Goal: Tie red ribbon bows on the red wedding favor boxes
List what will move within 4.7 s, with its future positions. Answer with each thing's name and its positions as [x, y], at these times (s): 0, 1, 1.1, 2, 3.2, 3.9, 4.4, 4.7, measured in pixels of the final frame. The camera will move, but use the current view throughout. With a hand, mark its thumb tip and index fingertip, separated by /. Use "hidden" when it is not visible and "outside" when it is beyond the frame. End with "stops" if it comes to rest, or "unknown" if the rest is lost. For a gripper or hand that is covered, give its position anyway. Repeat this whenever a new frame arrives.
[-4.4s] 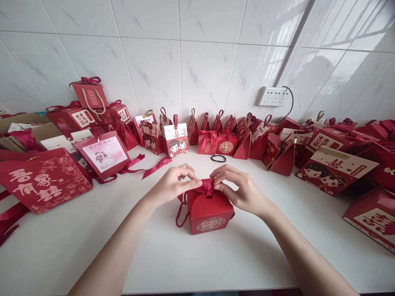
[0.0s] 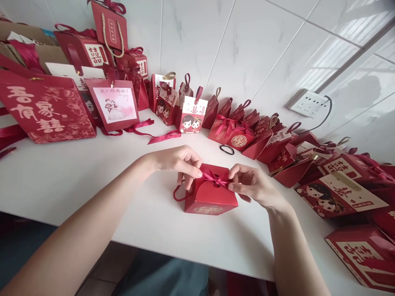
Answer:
red favor box with ribbon bow and cord handles: [211, 192] [210, 194] [210, 195] [210, 195] [212, 197] [211, 198] [209, 198] [184, 188]
left hand: [205, 178]/[190, 177] [197, 170]/[195, 166] [190, 178]/[187, 173] [198, 141]/[187, 151] [195, 177]/[182, 188] [193, 179]/[177, 190] [206, 198]/[189, 170] [154, 154]/[141, 140]
right hand: [228, 189]/[232, 183] [226, 191]/[234, 191] [228, 191]/[234, 191] [227, 189]/[236, 192] [231, 192]/[237, 195] [237, 201]/[241, 197] [240, 159]/[229, 165] [245, 153]/[232, 167]

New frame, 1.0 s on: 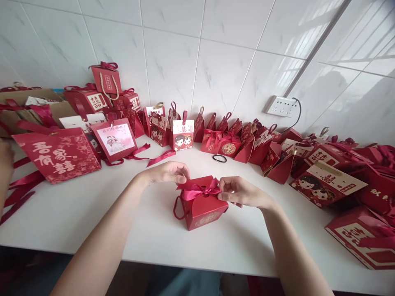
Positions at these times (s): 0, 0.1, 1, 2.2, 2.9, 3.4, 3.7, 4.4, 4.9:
red favor box with ribbon bow and cord handles: [203, 203] [203, 203] [203, 203] [204, 205] [203, 206] [203, 207] [182, 202] [204, 177] [210, 165]
left hand: [189, 184]/[188, 181] [184, 192]/[182, 188] [188, 159]/[180, 169] [188, 190]/[179, 202] [187, 192]/[174, 204] [199, 207]/[183, 185] [152, 176]/[140, 166] [203, 168]/[196, 155] [199, 163]/[192, 168]
right hand: [215, 197]/[224, 197] [216, 197]/[224, 196] [215, 196]/[225, 197] [219, 198]/[226, 200] [225, 204]/[230, 201] [223, 168]/[217, 174] [227, 162]/[221, 175] [210, 192]/[213, 158] [212, 180]/[223, 153]

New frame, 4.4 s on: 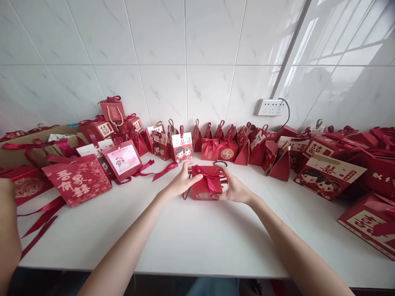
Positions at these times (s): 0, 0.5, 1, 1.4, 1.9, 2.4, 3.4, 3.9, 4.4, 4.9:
red favor box with ribbon bow and cord handles: [206, 183] [210, 171] [213, 172] [212, 174] [209, 176] [209, 178] [207, 179] [208, 179] [207, 179] [211, 182]
left hand: [203, 175]/[195, 163] [198, 170]/[193, 176] [210, 185]/[203, 191] [192, 171]/[191, 166] [201, 172]/[198, 178] [201, 172]/[199, 181] [203, 177]/[204, 176] [203, 177]/[203, 178] [203, 176]/[203, 178] [208, 180]/[205, 175]
right hand: [213, 197]/[212, 164] [214, 185]/[220, 158] [217, 186]/[222, 158] [218, 187]/[219, 157] [227, 181]/[226, 161] [196, 193]/[198, 207] [196, 202]/[201, 211] [200, 206]/[206, 212] [201, 214]/[205, 222] [221, 168]/[230, 180]

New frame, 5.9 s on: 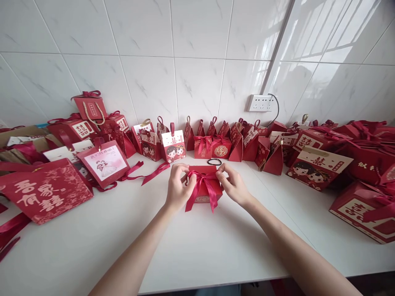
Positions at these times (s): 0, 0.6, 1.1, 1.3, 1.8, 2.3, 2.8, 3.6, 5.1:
left hand: [193, 174]/[191, 176] [189, 171]/[189, 178] [187, 171]/[187, 181] [188, 171]/[186, 182] [189, 171]/[187, 181] [180, 169]/[183, 172] [193, 172]/[192, 170] [194, 173]/[190, 166] [192, 177]/[190, 166]
right hand: [217, 171]/[220, 178] [214, 170]/[218, 178] [216, 168]/[220, 176] [217, 168]/[220, 175] [209, 188]/[213, 167] [204, 196]/[210, 159] [205, 197]/[208, 163] stops

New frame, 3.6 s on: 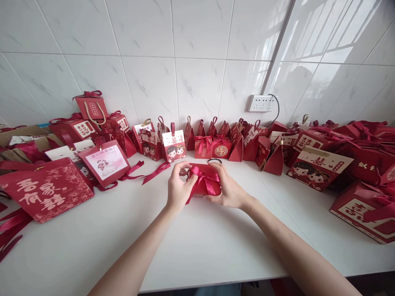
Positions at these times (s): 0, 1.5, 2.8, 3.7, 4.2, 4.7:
left hand: [194, 173]/[190, 165] [192, 176]/[191, 166] [189, 170]/[191, 174] [195, 173]/[192, 179] stops
right hand: [204, 197]/[206, 164] [204, 197]/[206, 164] [215, 170]/[222, 177] [217, 168]/[224, 174] [219, 170]/[226, 176] unknown

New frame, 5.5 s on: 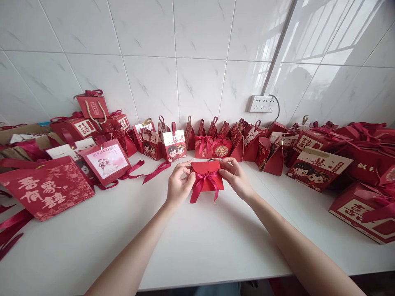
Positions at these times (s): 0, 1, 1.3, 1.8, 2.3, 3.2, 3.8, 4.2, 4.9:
red favor box with ribbon bow and cord handles: [206, 177] [203, 174] [204, 171] [206, 169] [210, 165] outside outside hidden hidden
left hand: [194, 173]/[190, 180] [199, 174]/[197, 177] [204, 180]/[208, 181] [205, 181]/[210, 181] [174, 164]/[174, 167] [284, 232]/[289, 199] unknown
right hand: [220, 168]/[224, 165] [206, 189]/[216, 155] [206, 187]/[222, 155] [207, 187]/[226, 156] [217, 168]/[226, 152] outside unknown

